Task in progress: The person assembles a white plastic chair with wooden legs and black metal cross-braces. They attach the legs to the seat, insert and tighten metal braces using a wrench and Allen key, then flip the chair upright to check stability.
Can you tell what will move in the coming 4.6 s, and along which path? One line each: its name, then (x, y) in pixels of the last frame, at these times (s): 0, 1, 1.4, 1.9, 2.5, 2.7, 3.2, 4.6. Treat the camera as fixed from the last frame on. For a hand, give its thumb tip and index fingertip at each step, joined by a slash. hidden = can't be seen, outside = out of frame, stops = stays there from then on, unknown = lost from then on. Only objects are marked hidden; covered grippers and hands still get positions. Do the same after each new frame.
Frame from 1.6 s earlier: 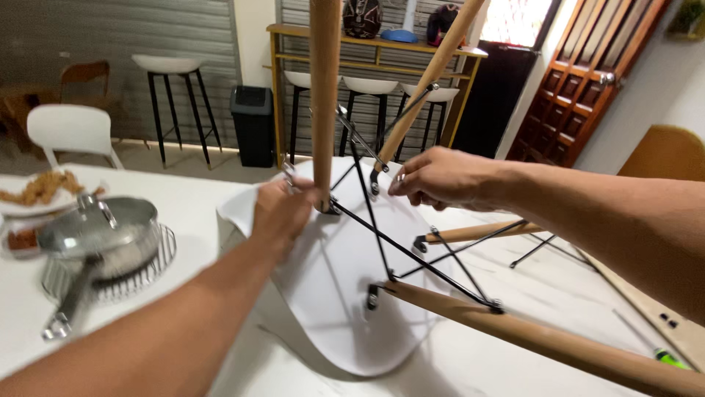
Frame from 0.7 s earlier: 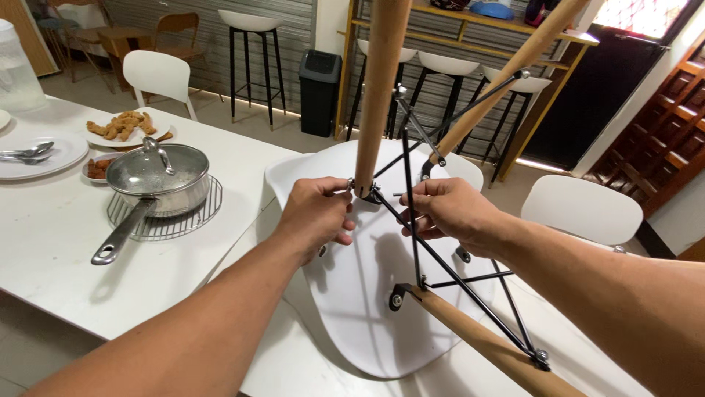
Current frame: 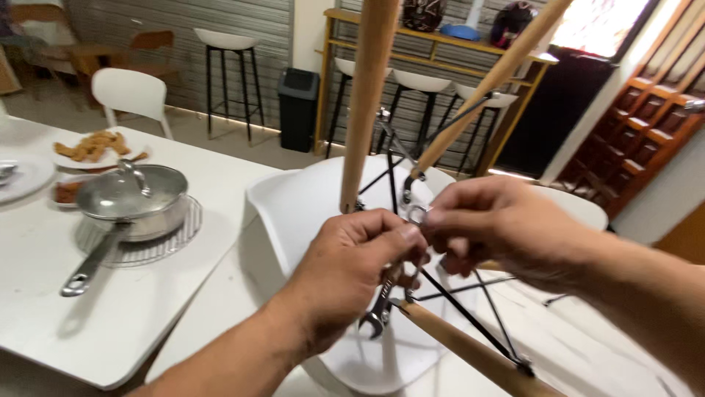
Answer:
white plastic chair with wooden legs: (331, 204) (396, 259) (385, 255) (406, 256) (431, 293) (423, 306) (449, 328) (449, 328)
silver combination wrench: (391, 278) (299, 212) (294, 213) (309, 255) (348, 376) outside outside (453, 266)
left hand: (415, 224)/(425, 246) (315, 190)/(316, 193) (299, 190)/(299, 187) (302, 223)/(306, 222) (321, 345)/(323, 343) (327, 391)/(331, 385) (395, 342)/(402, 361) (490, 269)/(482, 279)
right hand: (438, 214)/(432, 226) (425, 361)/(429, 365) (446, 324)/(443, 327) (514, 316)/(510, 311) (515, 273)/(510, 267) (502, 274)/(490, 268) (527, 324)/(513, 326) (563, 362)/(546, 358)

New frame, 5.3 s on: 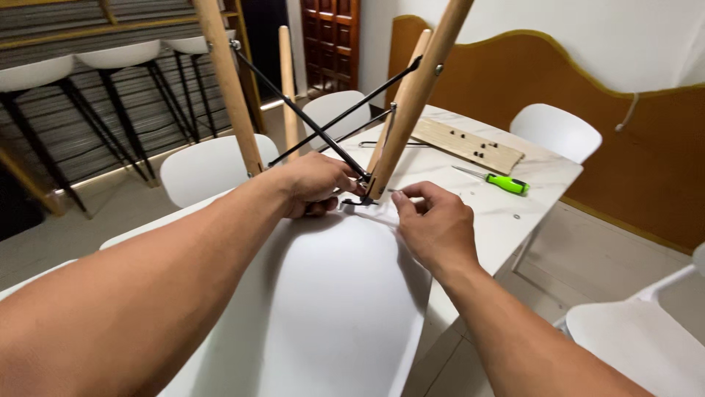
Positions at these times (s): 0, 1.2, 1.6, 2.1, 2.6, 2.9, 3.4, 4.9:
silver combination wrench: (339, 190) (330, 196) (329, 193) (325, 192) (326, 193) (326, 195) (325, 194) (333, 193)
silver Allen key: (397, 192) hidden (419, 211) (405, 219) (393, 205) stops
right hand: (398, 200)/(402, 202) (399, 200)/(405, 203) (412, 229)/(412, 231) (422, 231)/(420, 237) (401, 220)/(403, 226) (401, 221)/(403, 225) (402, 212)/(412, 219) (379, 225)/(389, 204)

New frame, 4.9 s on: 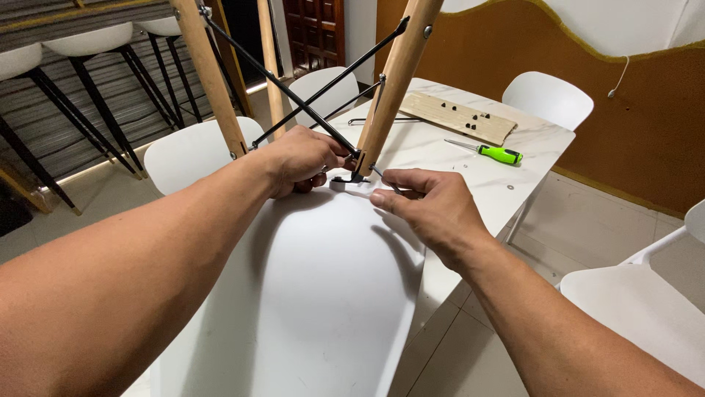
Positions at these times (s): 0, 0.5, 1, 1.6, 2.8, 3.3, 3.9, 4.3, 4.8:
right hand: (375, 197)/(384, 177) (416, 175)/(413, 172) (397, 187)/(399, 189) (400, 190)/(395, 191) (401, 195)/(399, 208) (405, 186)/(401, 183) (417, 172)/(401, 190) (413, 180)/(408, 183) (396, 197)/(399, 198)

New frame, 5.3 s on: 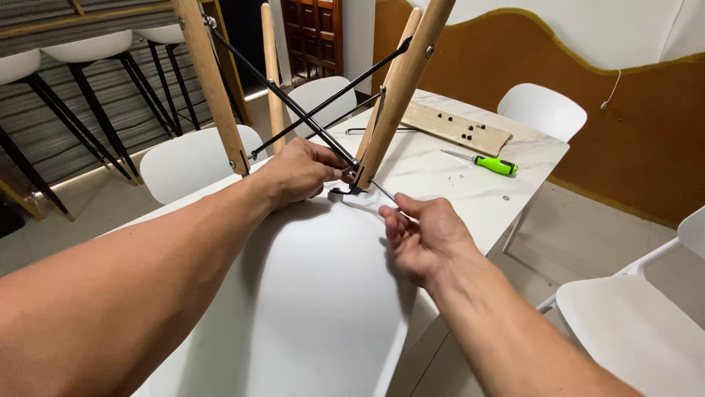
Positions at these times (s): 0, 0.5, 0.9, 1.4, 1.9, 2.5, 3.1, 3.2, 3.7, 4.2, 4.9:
white plastic chair with wooden legs: (334, 234) (334, 234) (334, 234) (334, 234) (334, 234) (334, 234) (354, 192) (351, 194) (315, 174) (315, 163) (295, 208)
silver combination wrench: hidden hidden hidden (279, 179) (186, 181) (191, 150) (203, 232) (211, 236) hidden hidden (239, 181)
silver Allen key: (387, 194) (378, 192) (401, 199) (431, 209) (397, 176) (383, 123) hidden hidden hidden hidden hidden
left hand: (341, 172)/(352, 170) (337, 173)/(345, 168) (328, 169)/(339, 167) (278, 187)/(278, 176) (201, 194)/(206, 200) (208, 159)/(208, 170) (219, 169)/(222, 183) (228, 173)/(236, 186) (256, 144)/(251, 168) (269, 148)/(253, 174) (255, 194)/(265, 182)
right hand: (400, 197)/(391, 203) (396, 200)/(385, 200) (399, 209)/(398, 221) (427, 222)/(413, 218) (381, 192)/(379, 192) (350, 149)/(354, 149) (335, 108)/(338, 128) (333, 102)/(341, 129) (264, 62)/(279, 94) (267, 112)/(258, 105) (271, 178)/(280, 171)

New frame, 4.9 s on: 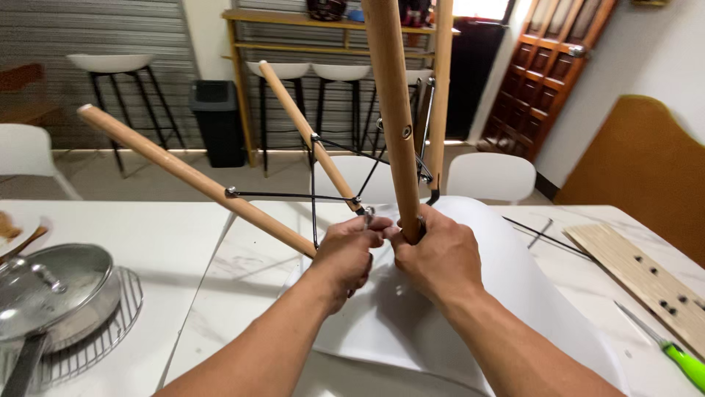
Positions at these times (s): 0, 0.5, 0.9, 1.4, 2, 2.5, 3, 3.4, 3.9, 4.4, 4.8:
white plastic chair with wooden legs: (397, 276) (385, 260) (381, 272) (358, 263) (342, 278) (340, 281) (344, 258) stops
silver combination wrench: (367, 218) (282, 266) hidden hidden hidden hidden (413, 352) (546, 331) (537, 290) (514, 300) (514, 300)
silver Allen key: hidden hidden hidden hidden hidden hidden (471, 261) (536, 318) (554, 315) (559, 311) (559, 311)
black metal X-shaped cross-brace: (542, 233) (542, 233) (542, 233) (542, 233) (542, 233) (542, 233) (542, 233) (542, 233) (542, 233) (532, 205) (599, 176)
left hand: (373, 237)/(387, 231) (283, 210)/(275, 219) (268, 235)/(273, 249) (245, 282)/(245, 290) (229, 320)/(224, 330) (237, 362)/(230, 357) (414, 371)/(429, 367) (545, 343)/(540, 327) (535, 312)/(528, 302) (540, 275)/(525, 262) (530, 203)/(512, 195)
right hand: (392, 233)/(404, 230) (397, 231)/(408, 228) (399, 242)/(412, 235) (383, 244)/(396, 235) (370, 263)/(383, 248) (366, 262)/(373, 223) (440, 249)/(435, 233) (535, 329)/(532, 319) (565, 312)/(559, 308) (539, 242)/(545, 239) (616, 209)/(601, 207)

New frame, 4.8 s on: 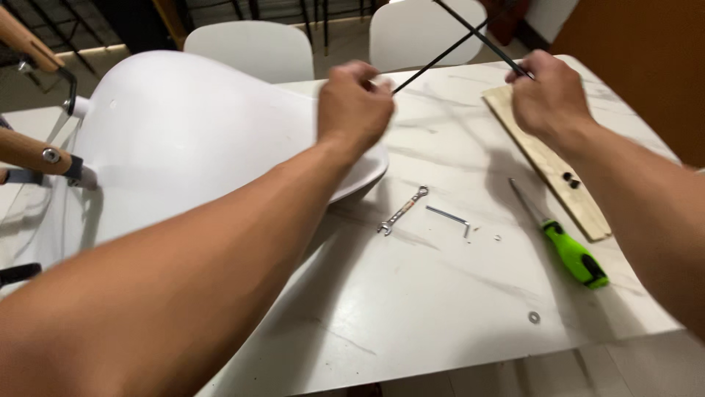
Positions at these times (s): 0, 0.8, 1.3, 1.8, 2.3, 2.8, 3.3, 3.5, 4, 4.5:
white plastic chair with wooden legs: (154, 160) (154, 160) (154, 160) (154, 160) (154, 160) (154, 160) (154, 160) (154, 160) (154, 160) (157, 198)
black metal X-shaped cross-brace: (475, 31) (421, 233) (440, 214) (415, 259) (392, 211) (441, 277) hidden (513, 360) (140, 257) (78, 274)
left hand: (390, 84)/(377, 76) (410, 236)/(380, 240) (428, 210)/(430, 230) (406, 249)/(415, 274) (345, 265)/(355, 271) (38, 353)/(79, 359) outside outside outside outside/(10, 269)
right hand: (529, 84)/(516, 84) (505, 303)/(489, 295) (517, 275)/(510, 264) (460, 280)/(459, 286) (449, 242)/(442, 242) (513, 312)/(493, 310) outside (547, 314)/(494, 363) (248, 248)/(220, 325) (184, 278)/(196, 269)

